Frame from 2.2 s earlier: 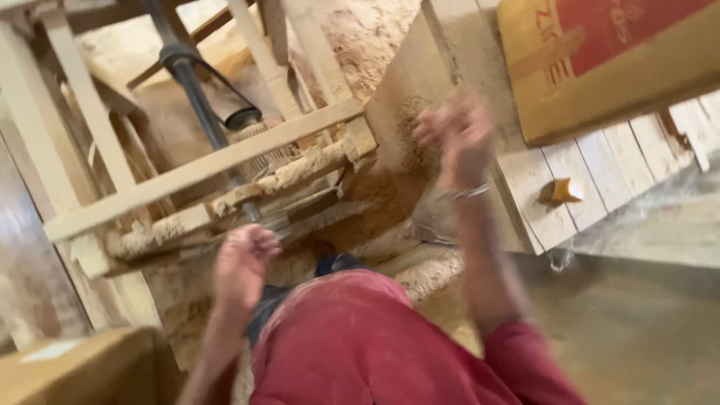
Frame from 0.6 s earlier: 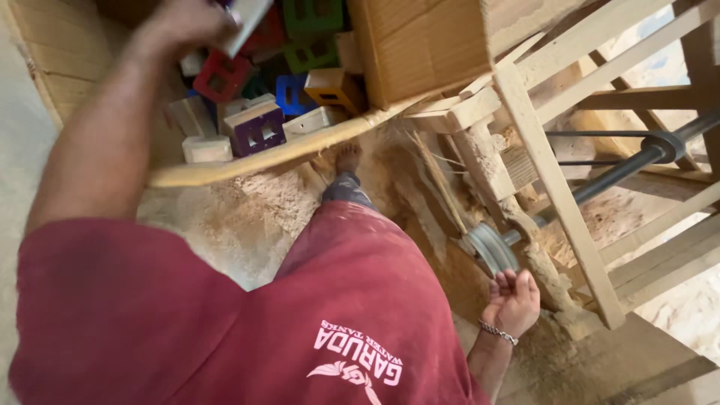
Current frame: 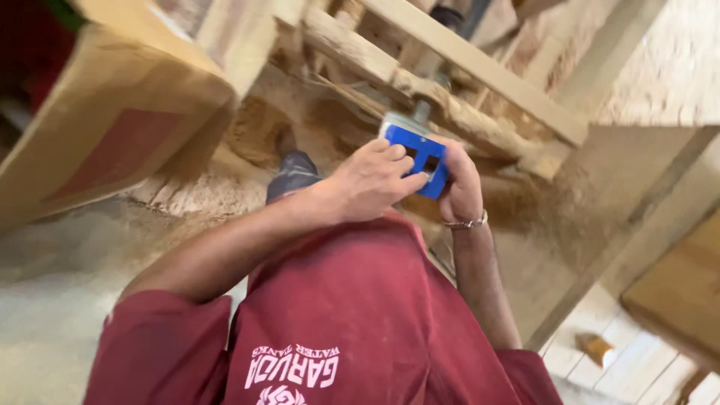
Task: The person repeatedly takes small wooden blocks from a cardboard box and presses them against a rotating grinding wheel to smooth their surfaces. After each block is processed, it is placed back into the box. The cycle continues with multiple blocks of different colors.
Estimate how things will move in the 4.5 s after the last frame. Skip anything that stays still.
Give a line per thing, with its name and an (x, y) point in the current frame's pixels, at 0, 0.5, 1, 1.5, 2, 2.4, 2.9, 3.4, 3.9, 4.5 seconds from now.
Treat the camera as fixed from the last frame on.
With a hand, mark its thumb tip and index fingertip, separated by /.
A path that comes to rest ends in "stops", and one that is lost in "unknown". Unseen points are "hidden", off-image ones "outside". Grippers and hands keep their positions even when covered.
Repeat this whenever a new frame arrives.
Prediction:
blue-faced wooden block: (414, 160) (437, 177) (431, 153) (377, 134) (413, 140) (393, 133) (414, 139) (410, 138) (401, 114) (402, 132)
left hand: (411, 194)/(426, 182) (406, 182)/(425, 158) (411, 149)/(425, 135) (375, 158)/(373, 96) (409, 108)/(410, 111) (388, 100)/(380, 113) (393, 152)/(395, 127) (391, 145)/(403, 125) (351, 66)/(419, 60) (383, 85)/(389, 99)
right hand: (449, 146)/(430, 140) (433, 182)/(449, 170) (458, 128)/(468, 135) (412, 109)/(414, 115) (403, 119)/(419, 130) (394, 109)/(401, 124) (447, 124)/(445, 136) (419, 121)/(429, 125) (441, 84)/(439, 91) (446, 118)/(441, 124)

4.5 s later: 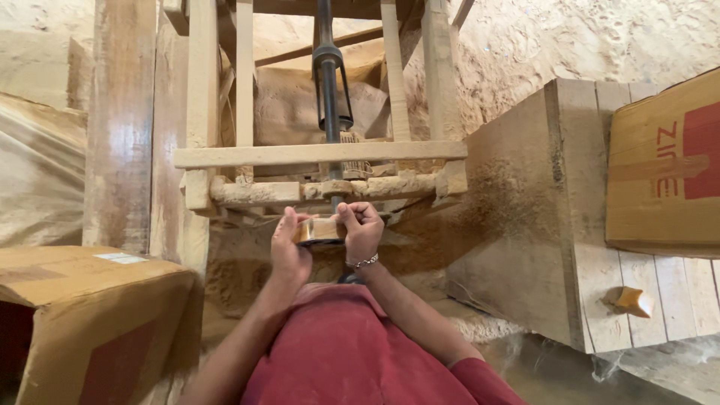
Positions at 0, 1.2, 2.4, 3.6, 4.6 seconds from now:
blue-faced wooden block: (322, 231) (303, 229) hidden hidden hidden
purple-faced wooden block: hidden hidden hidden outside (375, 236)
left hand: (285, 209)/(298, 214) (276, 198)/(273, 206) unknown
right hand: (345, 201)/(347, 207) (316, 247)/(311, 217) (397, 298)/(403, 299) (355, 268)/(365, 260) (383, 236)/(382, 217)

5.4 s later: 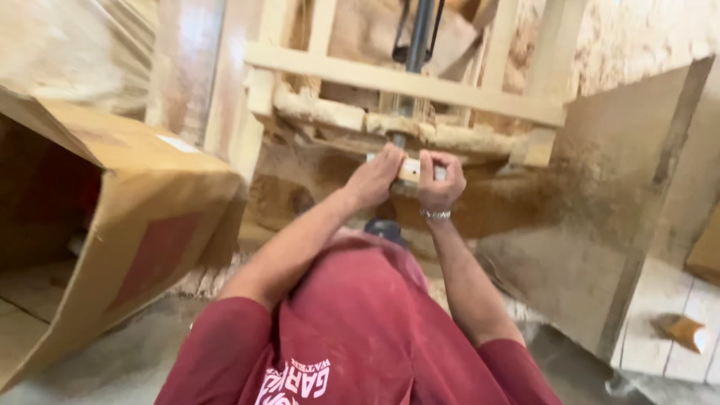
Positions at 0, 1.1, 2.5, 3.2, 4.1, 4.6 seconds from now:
purple-faced wooden block: (409, 171) (388, 157) (410, 157) (377, 150) (374, 154) (340, 153)
left hand: (396, 173)/(409, 151) (390, 130)/(382, 143) (403, 170)/(408, 145) (366, 157)/(371, 132) (369, 125)/(366, 140) (333, 120)/(331, 136)
right hand: (423, 142)/(432, 146) (375, 153)/(395, 157) (411, 148)/(418, 141) (374, 127)/(379, 123) (364, 151)/(381, 154) (333, 147)/(346, 141)

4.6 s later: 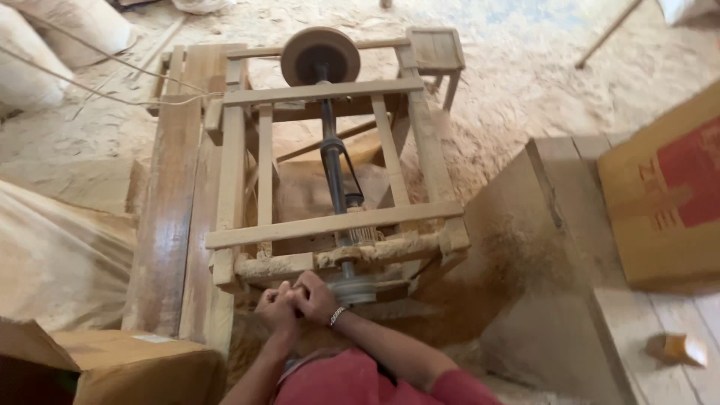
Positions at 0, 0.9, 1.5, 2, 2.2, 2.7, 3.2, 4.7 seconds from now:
blue-faced wooden block: hidden hidden hidden outside outside outside outside (385, 280)
left hand: (284, 271)/(285, 285) (371, 281)/(371, 289) (198, 318)/(187, 308) outside/(10, 399) outside/(72, 399) outside/(110, 404) outside (378, 296)/(368, 273)
right hand: (285, 292)/(297, 285) outside (419, 291)/(427, 284) (367, 334)/(377, 331) (352, 322)/(365, 316) (367, 355)/(385, 350) (364, 323)/(376, 316) (397, 251)/(405, 262)

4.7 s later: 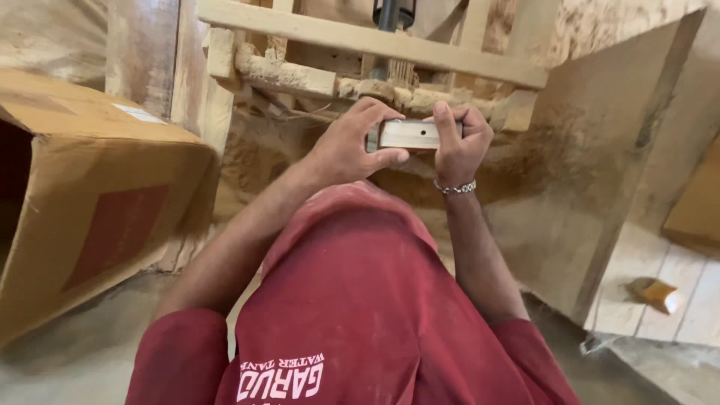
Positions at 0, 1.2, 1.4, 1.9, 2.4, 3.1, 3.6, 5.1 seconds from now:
blue-faced wooden block: (414, 135) (333, 138) (320, 143) (375, 139) (361, 146) (375, 136) (384, 144) (355, 128)
left hand: (401, 152)/(399, 122) (330, 145)/(327, 123) (321, 158)/(307, 110) (380, 154)/(374, 126) (370, 162)/(363, 131) (354, 153)/(358, 122) (362, 147)/(367, 132) (354, 100)/(348, 116)
right hand: (443, 106)/(444, 122) (337, 100)/(348, 103) (347, 106)/(351, 112) (378, 130)/(389, 131) (372, 132)/(374, 132) (416, 115)/(402, 113) (391, 118)/(400, 130) (353, 116)/(359, 123)

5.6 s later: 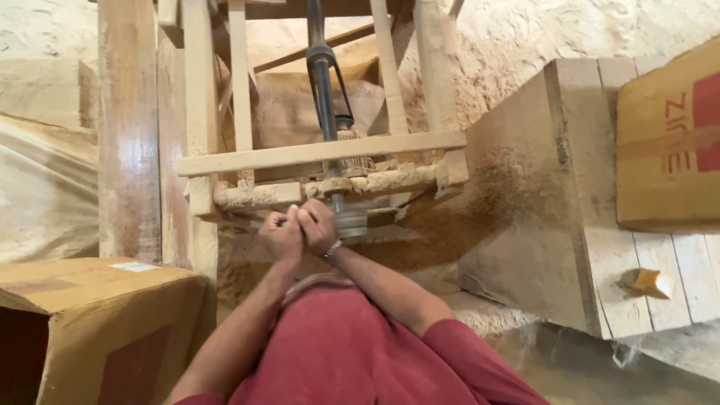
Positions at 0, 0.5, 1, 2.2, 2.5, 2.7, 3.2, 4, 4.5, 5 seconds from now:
blue-faced wooden block: (297, 223) (421, 177) hidden hidden hidden hidden hidden hidden hidden hidden
orange-faced wooden block: hidden hidden hidden (124, 365) (126, 373) (103, 376) (189, 323) (349, 226) (363, 251) (355, 227)
left hand: (294, 201)/(290, 217) (351, 199)/(355, 190) (364, 231)/(365, 228) (136, 361)/(137, 335) (138, 381)/(133, 347) (112, 378)/(105, 354) outside (329, 225)/(328, 214) (354, 270)/(357, 262) (340, 233)/(343, 218)
right hand: (294, 207)/(296, 212) (446, 202)/(448, 187) unknown

